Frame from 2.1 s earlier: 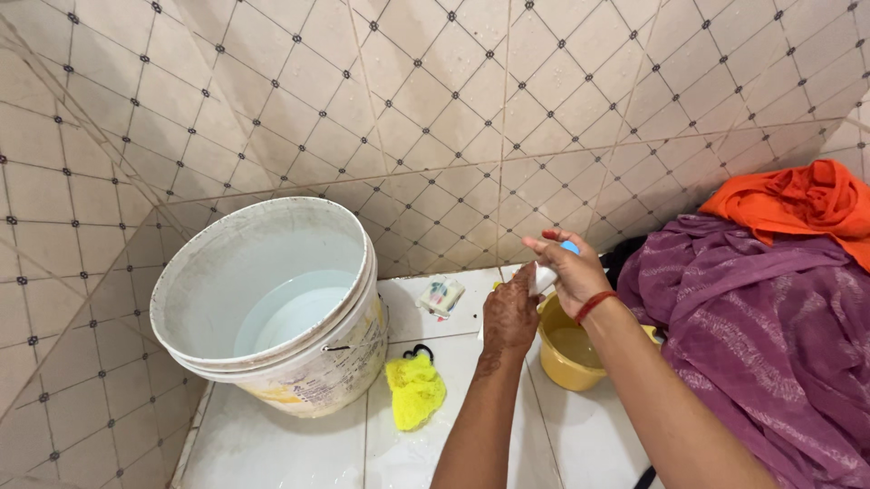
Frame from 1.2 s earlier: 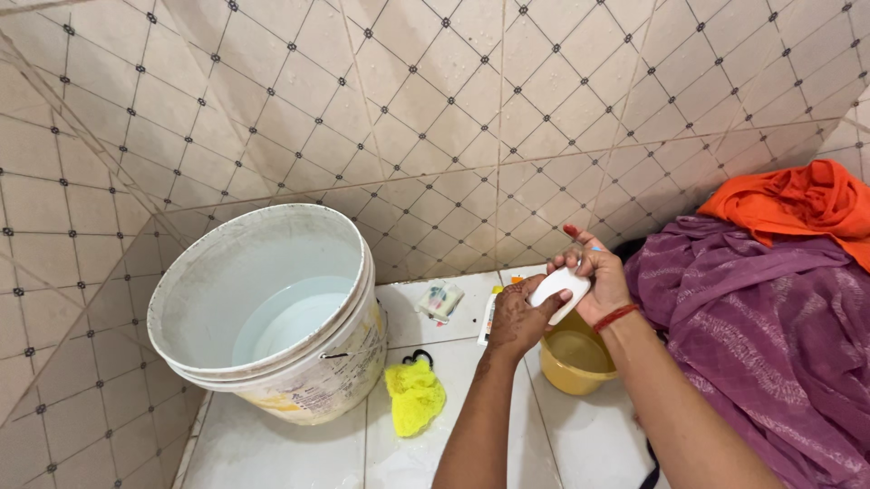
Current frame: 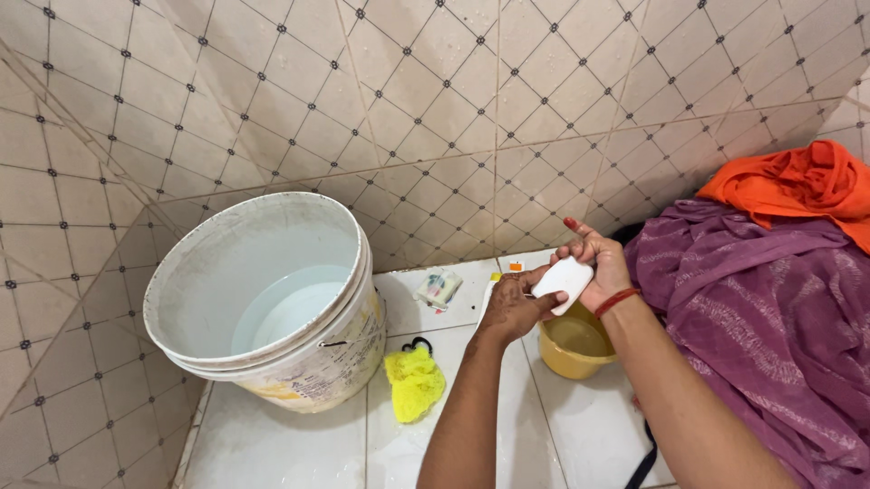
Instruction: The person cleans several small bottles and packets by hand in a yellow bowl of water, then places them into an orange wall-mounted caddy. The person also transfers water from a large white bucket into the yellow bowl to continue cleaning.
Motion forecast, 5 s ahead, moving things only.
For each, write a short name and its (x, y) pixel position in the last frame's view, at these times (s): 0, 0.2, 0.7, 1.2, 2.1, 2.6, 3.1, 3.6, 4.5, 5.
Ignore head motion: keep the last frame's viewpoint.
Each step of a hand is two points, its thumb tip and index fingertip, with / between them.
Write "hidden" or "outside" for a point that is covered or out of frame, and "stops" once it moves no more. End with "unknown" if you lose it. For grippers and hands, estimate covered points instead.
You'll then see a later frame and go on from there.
small white bottle with blue cap: (564, 280) (566, 282) (570, 280) (573, 282) (560, 278) (560, 275) (548, 270) (554, 282) stops
left hand: (565, 299)/(560, 268) (557, 289)/(561, 265) (571, 303)/(564, 270) (559, 281)/(564, 270) (560, 273)/(548, 275) (545, 262)/(545, 271) (567, 270)/(537, 260) (541, 265)/(535, 269) (534, 263)/(537, 270) (565, 272)/(542, 256)
right hand: (582, 254)/(566, 223) (583, 256)/(567, 224) (587, 254)/(576, 226) (586, 255)/(578, 227) (573, 254)/(568, 219) (568, 252)/(562, 217) (555, 255)/(544, 222) stops

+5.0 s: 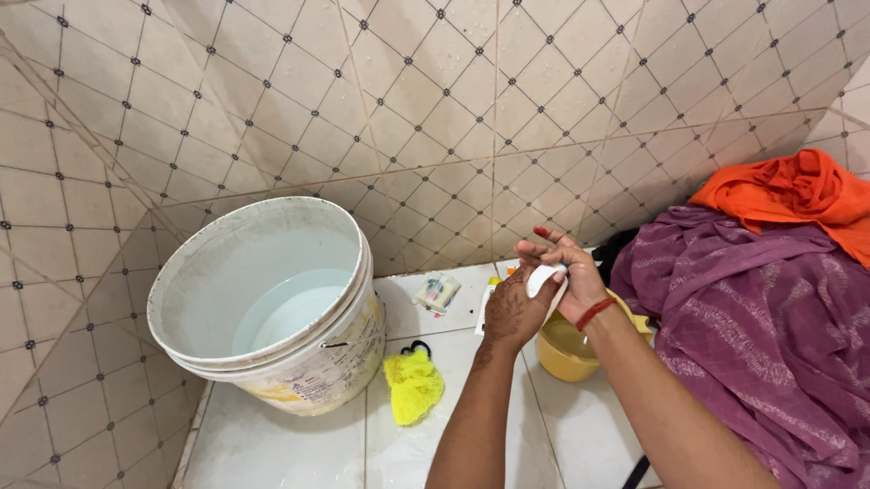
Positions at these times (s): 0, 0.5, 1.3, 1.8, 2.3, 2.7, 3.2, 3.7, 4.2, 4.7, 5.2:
small white bottle with blue cap: (548, 281) (553, 288) (556, 290) (554, 287) (544, 279) (565, 290) (567, 287) (547, 272) (548, 277) (559, 285) (550, 279)
left hand: (561, 275)/(539, 260) (536, 271)/(540, 274) (565, 313)/(553, 276) (570, 301)/(552, 276) (568, 273)/(531, 271) (577, 305)/(562, 279) (572, 318)/(567, 273) (568, 282)/(544, 274) (555, 267)/(539, 269) (563, 286)/(551, 275) (559, 265)/(537, 278)
right hand: (548, 260)/(538, 231) (551, 260)/(542, 232) (559, 261)/(548, 237) (554, 260)/(547, 239) (545, 251)/(538, 241) (563, 247)/(559, 235) (568, 246)/(566, 234) (560, 234)/(550, 239) (554, 240)/(550, 238) (559, 243)/(562, 237) (549, 253)/(552, 238)

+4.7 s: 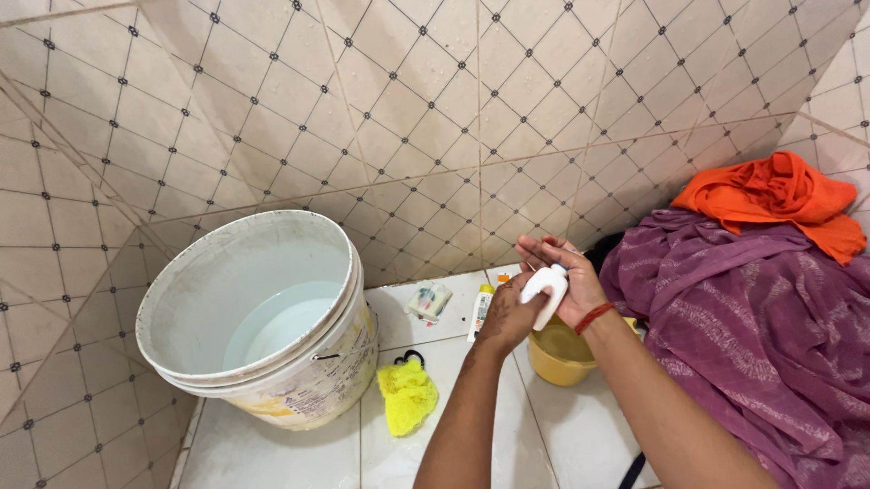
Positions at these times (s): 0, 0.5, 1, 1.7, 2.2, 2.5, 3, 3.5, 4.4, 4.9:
small white bottle with blue cap: (548, 288) (539, 282) (545, 284) (565, 292) (565, 290) (559, 293) (561, 300) (539, 319) (480, 329) (494, 335)
yellow plastic mug with spout: (565, 346) (565, 346) (565, 346) (565, 346) (565, 346) (565, 346) (565, 346) (565, 346) (551, 306) (574, 274)
left hand: (551, 289)/(539, 279) (547, 269)/(527, 283) (533, 265)/(526, 273) (549, 300)/(560, 277) (551, 295)/(557, 278) (553, 290)/(552, 281) (564, 286)/(547, 298) (548, 319)/(532, 305) (475, 336)/(474, 323) (512, 331)/(489, 313)
right hand: (546, 247)/(548, 241) (536, 257)/(538, 243) (539, 258)/(542, 241) (568, 255)/(569, 239) (571, 257)/(566, 236) (564, 262)/(558, 237) (559, 271)/(551, 243) (549, 261)/(534, 276) (560, 266)/(552, 255) (598, 233)/(575, 211)

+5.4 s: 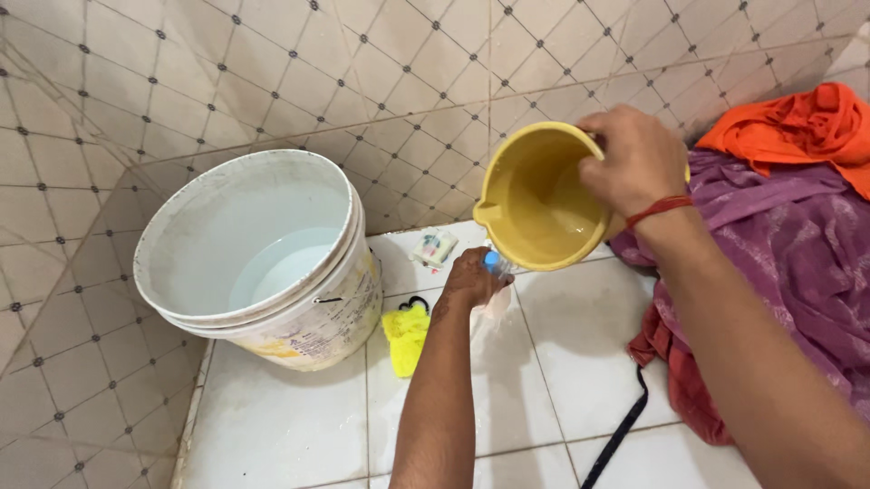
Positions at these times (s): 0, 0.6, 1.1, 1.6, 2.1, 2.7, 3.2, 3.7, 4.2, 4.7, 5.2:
small white bottle with blue cap: (492, 291) (413, 286) (376, 304) hidden hidden (397, 304) (445, 295) (496, 270) (501, 273) (496, 285) (480, 313)
yellow plastic mug with spout: (551, 197) (371, 161) (275, 257) (295, 288) (303, 286) (239, 156) (508, 230) (592, 265) (590, 291) (581, 287) (581, 287)
left hand: (507, 277)/(488, 260) (422, 294)/(407, 276) (385, 312)/(375, 292) (373, 305)/(368, 291) (379, 313)/(374, 291) (408, 315)/(390, 286) (458, 287)/(442, 270) (507, 275)/(494, 264) (508, 276)/(495, 261) (503, 291)/(491, 277) (488, 301)/(472, 291)
right hand: (589, 159)/(575, 130) (434, 144)/(434, 120) (276, 237)/(280, 214) (325, 303)/(286, 286) (309, 260)/(310, 251) (300, 94)/(298, 96) (530, 166)/(520, 159) (640, 232)/(630, 220) (637, 284)/(636, 267) (580, 255)/(580, 274) (551, 260)/(559, 273)

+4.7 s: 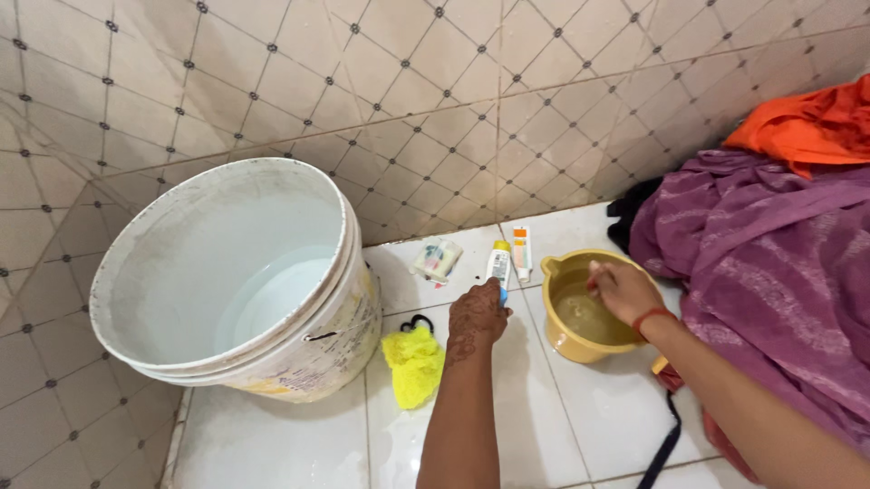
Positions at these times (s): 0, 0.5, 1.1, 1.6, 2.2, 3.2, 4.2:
small white bottle with blue cap: (502, 304) (484, 337) (519, 301) (512, 300) (519, 295) (522, 296) (495, 316)
left hand: (509, 311)/(496, 295) (493, 323)/(474, 311) (526, 273)/(503, 268) (512, 266)/(492, 256) (518, 261)/(489, 254) (523, 261)/(494, 254) (487, 303)/(486, 282)
right hand: (594, 269)/(594, 289) (561, 274)/(572, 290) (522, 306)/(537, 315) (524, 307)/(510, 319) (529, 297)/(526, 310) (540, 299)/(532, 311) (578, 322)/(584, 315)

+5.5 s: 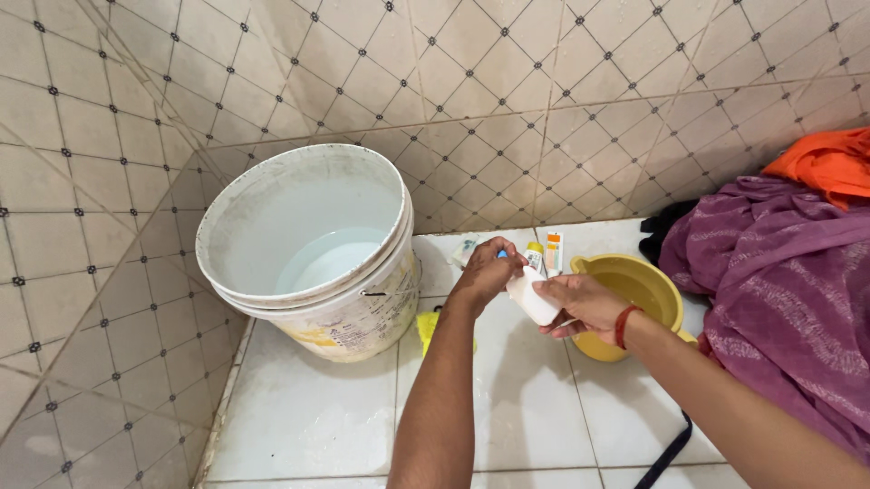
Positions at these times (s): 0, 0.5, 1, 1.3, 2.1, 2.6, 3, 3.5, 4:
small white bottle with blue cap: (529, 291) (524, 287) (487, 293) (492, 302) (528, 299) (525, 299) (524, 302) (532, 304) (537, 289)
left hand: (515, 264)/(513, 259) (514, 266)/(505, 244) (487, 277)/(470, 257) (496, 281)/(485, 263) (568, 261)/(551, 258) (564, 259)/(550, 258) (567, 259)/(549, 260) (587, 257)/(565, 266) (580, 238)/(565, 244)
right hand: (540, 287)/(537, 301) (571, 286)/(560, 279) (608, 317)/(612, 307) (584, 258)/(590, 272) (560, 258)/(550, 266) (557, 257)/(548, 264) (563, 260)/(554, 257) (578, 258)/(573, 227) (576, 239)/(573, 215)

